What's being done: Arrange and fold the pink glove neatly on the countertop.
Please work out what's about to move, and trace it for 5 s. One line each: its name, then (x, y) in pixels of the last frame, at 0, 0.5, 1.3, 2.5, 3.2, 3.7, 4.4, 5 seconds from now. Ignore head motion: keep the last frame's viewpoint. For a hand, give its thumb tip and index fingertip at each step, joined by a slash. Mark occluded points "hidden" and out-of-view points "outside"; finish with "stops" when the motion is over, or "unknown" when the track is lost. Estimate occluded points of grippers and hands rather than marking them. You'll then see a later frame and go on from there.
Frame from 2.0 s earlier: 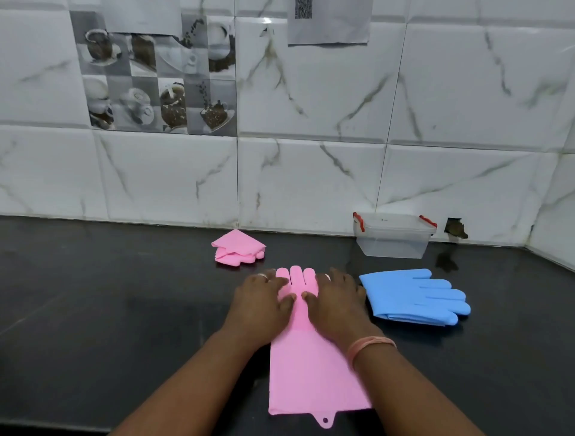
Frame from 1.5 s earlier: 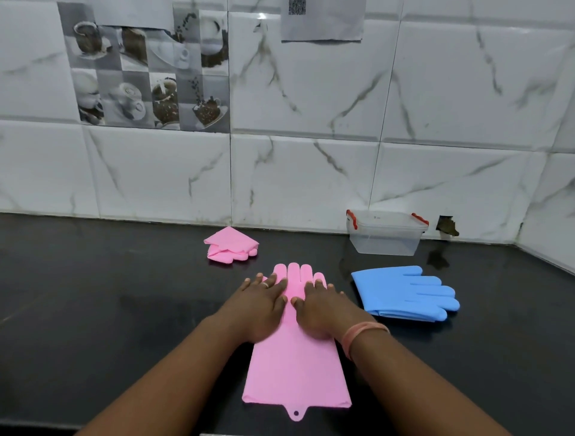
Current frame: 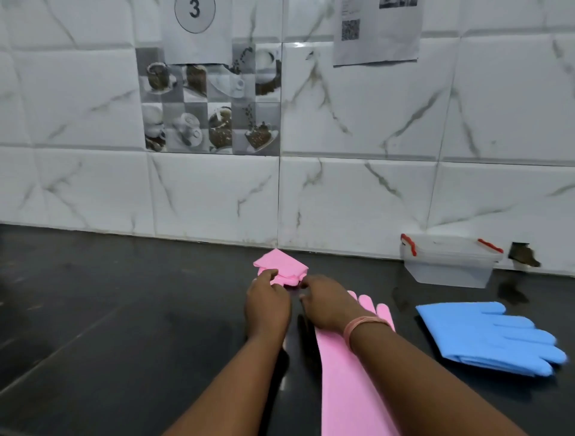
pink rubber glove: (346, 378) (346, 378) (346, 378) (346, 378) (346, 378) (346, 378) (346, 378) outside
pink rubber glove: (281, 267) (276, 264) (330, 269) (354, 344) (360, 369) (359, 368) (363, 372) (369, 377)
left hand: (274, 292)/(278, 273) (272, 284)/(274, 267) (314, 280)/(316, 288) (316, 262)/(345, 293) (331, 314)/(341, 321) (336, 317)/(342, 308) (335, 330)/(323, 333) (346, 353)/(334, 355)
right hand: (303, 294)/(302, 289) (293, 283)/(294, 280) (355, 211)/(348, 208) (370, 308)/(349, 289) (373, 310)/(376, 323) (378, 307)/(378, 315) (376, 315)/(395, 308) (374, 331)/(395, 330)

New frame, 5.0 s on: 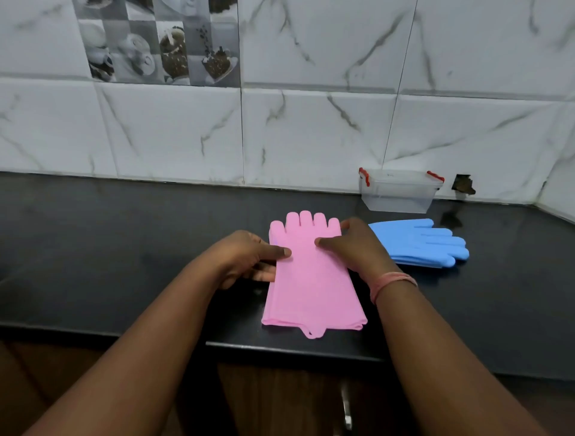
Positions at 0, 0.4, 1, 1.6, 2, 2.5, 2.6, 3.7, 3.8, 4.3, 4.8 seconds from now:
pink rubber glove: (314, 325) (311, 328) (310, 330) (309, 329) (301, 327) (310, 331) (310, 331) (322, 300) (308, 272) (311, 231) (308, 237)
pink rubber glove: (310, 272) (308, 277) (307, 277) (308, 277) (303, 275) (309, 277) (310, 278) (305, 267) (301, 247) (312, 221) (307, 223)
left hand: (291, 256)/(282, 258) (290, 282)/(275, 253) (282, 282)/(275, 260) (295, 286)/(278, 266) (275, 277)/(282, 265) (287, 260)/(274, 265) (291, 260)/(276, 261) (275, 272)/(283, 276) (277, 262)/(285, 272) (283, 227)/(285, 232) (293, 233)/(290, 226)
right hand: (317, 239)/(333, 236) (332, 266)/(336, 247) (334, 271)/(332, 261) (327, 271)/(330, 260) (306, 282)/(314, 254) (335, 267)/(340, 272) (338, 260)/(338, 267) (338, 271)/(330, 276) (337, 258)/(332, 266) (342, 230)/(341, 238) (330, 221)/(338, 235)

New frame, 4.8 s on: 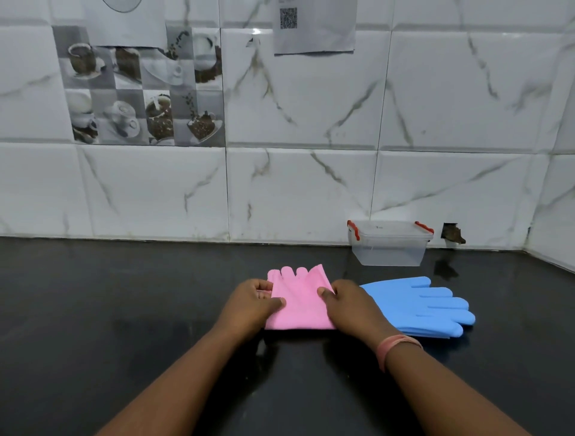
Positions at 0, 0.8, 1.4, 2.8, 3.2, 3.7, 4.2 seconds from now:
pink rubber glove: (299, 303) (293, 305) (291, 299) (278, 247) (261, 276) (372, 315) (440, 369)
pink rubber glove: (296, 289) (292, 290) (291, 289) (272, 242) (255, 280) (386, 339) (482, 415)
left hand: (282, 303)/(278, 294) (260, 291)/(254, 300) (263, 280)/(259, 291) (270, 251)/(290, 252) (243, 267)/(259, 260) (341, 288)/(375, 293) (415, 363)/(423, 360)
right hand: (322, 286)/(331, 301) (317, 283)/(322, 294) (311, 265)/(316, 271) (290, 275)/(280, 243) (269, 282)/(272, 258) (400, 315)/(396, 308) (471, 371)/(487, 377)

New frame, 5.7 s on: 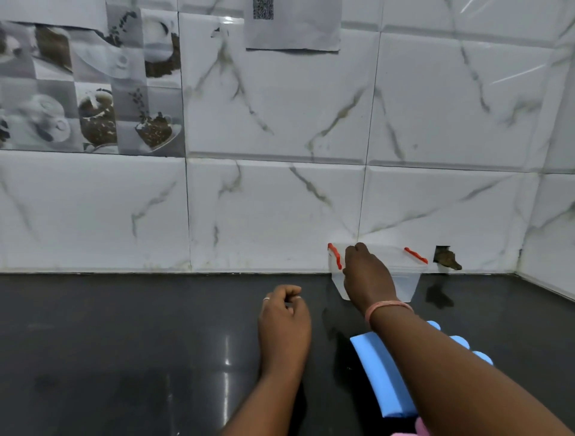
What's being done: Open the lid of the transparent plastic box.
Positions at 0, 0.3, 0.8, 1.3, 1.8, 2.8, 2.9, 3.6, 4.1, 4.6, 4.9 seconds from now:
clear plastic box with red latches: (394, 279) (346, 299) (297, 417) outside outside outside outside outside outside outside (256, 406)
clear plastic lid: (388, 257) (334, 271) (275, 355) (234, 415) (234, 415) outside outside outside outside (218, 425) (288, 300)
left hand: (293, 299)/(299, 289) (269, 271)/(277, 278) (195, 329)/(188, 345) (148, 384)/(149, 398) (134, 423)/outside (85, 361)/(199, 352) (88, 363)/(200, 352) (153, 396)/(180, 385) (167, 407)/(183, 382) (179, 408)/(190, 373) (177, 398)/(184, 358)
right hand: (355, 268)/(349, 263) (302, 293)/(296, 286) outside/(187, 421) (330, 339)/(345, 344) (342, 410)/(341, 428) outside/(192, 339) outside/(195, 351) outside/(105, 423) outside/(116, 418) (81, 373)/(155, 362) (167, 170)/(248, 204)

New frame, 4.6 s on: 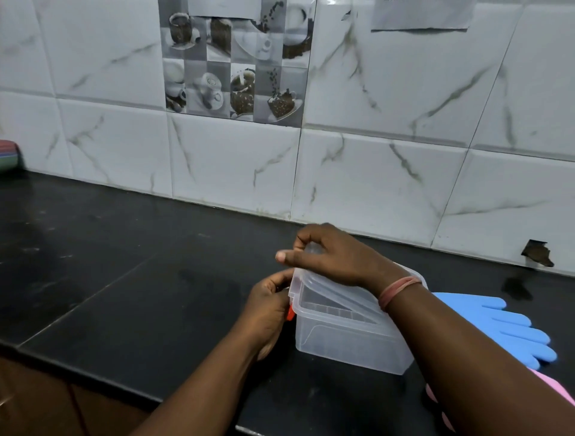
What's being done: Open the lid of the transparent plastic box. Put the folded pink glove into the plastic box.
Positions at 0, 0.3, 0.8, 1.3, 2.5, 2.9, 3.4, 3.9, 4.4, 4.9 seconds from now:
pink rubber glove: (550, 388) (550, 388) (550, 388) (550, 388) (543, 434) outside outside (400, 296) (382, 319) (394, 349)
pink rubber glove: (483, 395) (483, 395) (483, 395) (483, 395) outside outside outside (415, 314) (390, 335) (402, 364)
clear plastic box with red latches: (352, 330) (357, 301) (373, 319) (362, 332) outside stops
clear plastic lid: (355, 288) (407, 235) (399, 193) (350, 255) (387, 284) stops
left hand: (306, 293)/(312, 277) (303, 289)/(308, 268) (313, 285)/(319, 271) (287, 288)/(307, 284) (541, 368)/outside (506, 397)/(507, 369) (555, 255)/(536, 277) (359, 270)/(359, 268) (344, 294)/(343, 292) (374, 317)/(377, 279)
right hand: (278, 255)/(302, 262) (342, 157)/(369, 178) (417, 151)/(423, 158) (379, 278)/(371, 283) (553, 400)/(561, 401) (543, 409)/(551, 399) outside (401, 291)/(401, 287) (389, 296)/(399, 290) (396, 317)/(416, 315)

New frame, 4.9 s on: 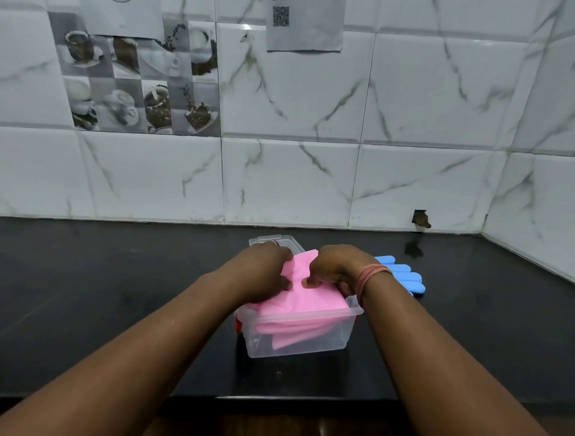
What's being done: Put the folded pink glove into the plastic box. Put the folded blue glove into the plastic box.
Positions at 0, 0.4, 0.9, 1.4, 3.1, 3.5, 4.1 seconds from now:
pink rubber glove: (299, 301) (304, 312) (309, 314) (304, 319) (301, 319) (302, 299) (302, 299)
pink rubber glove: (299, 307) (304, 318) (309, 321) (304, 326) (302, 325) (305, 303) (305, 303)
left hand: (289, 284)/(290, 255) (299, 311)/(297, 285) (275, 300)/(268, 300) (287, 308)/(282, 308) (263, 296)/(255, 299) (307, 258)/(300, 266) (372, 255)/(381, 254)
right hand: (306, 280)/(320, 276) (318, 273)/(321, 279) (322, 300)/(311, 276) (326, 298)/(320, 293) (307, 305)/(309, 288) (340, 242)/(337, 248) (384, 281)/(399, 279)

